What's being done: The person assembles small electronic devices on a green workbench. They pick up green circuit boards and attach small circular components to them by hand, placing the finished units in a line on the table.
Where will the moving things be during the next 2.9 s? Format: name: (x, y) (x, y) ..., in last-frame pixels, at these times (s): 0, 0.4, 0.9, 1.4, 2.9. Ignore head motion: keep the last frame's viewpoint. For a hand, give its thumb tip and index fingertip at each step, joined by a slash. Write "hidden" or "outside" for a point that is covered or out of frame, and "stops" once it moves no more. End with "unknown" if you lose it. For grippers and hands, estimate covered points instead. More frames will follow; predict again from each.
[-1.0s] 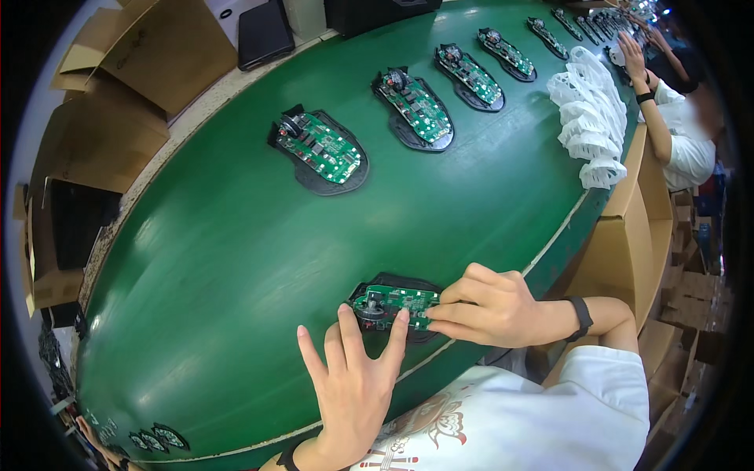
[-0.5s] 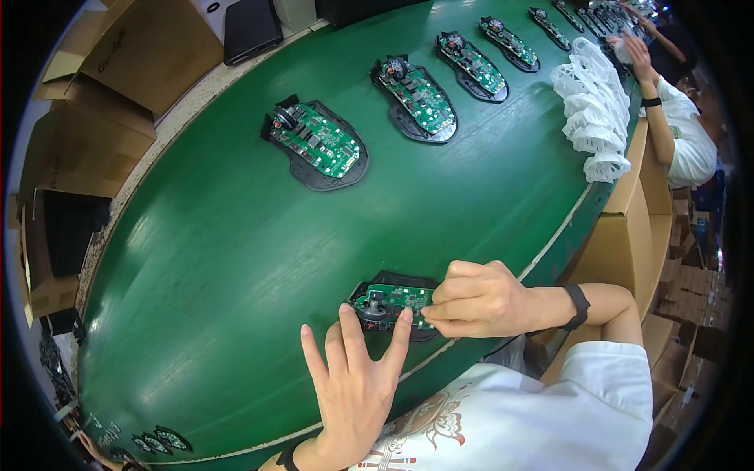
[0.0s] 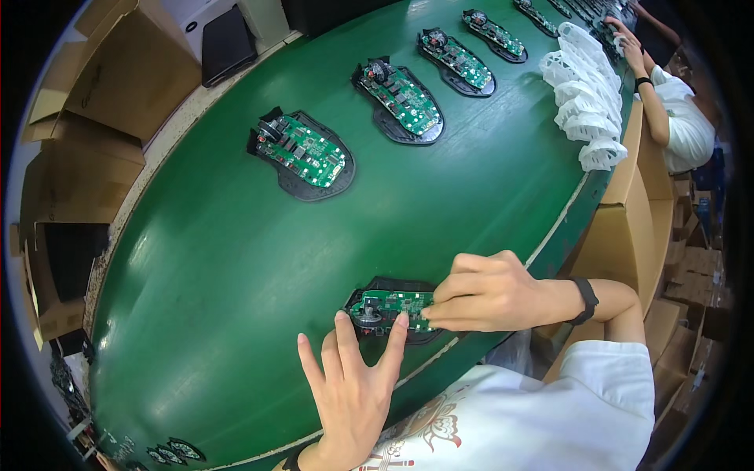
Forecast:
black mouse base with green circuit board: (392, 310) (390, 306) (353, 323) (194, 255) (190, 213)
left hand: (370, 357)/(400, 314) (370, 353)/(397, 312) (350, 356)/(344, 320) (201, 290)/(196, 265) (283, 387)/(258, 356)
right hand: (439, 317)/(435, 310) (438, 316)/(431, 309) (465, 304)/(443, 296) (466, 292)/(453, 285) (458, 300)/(476, 302)

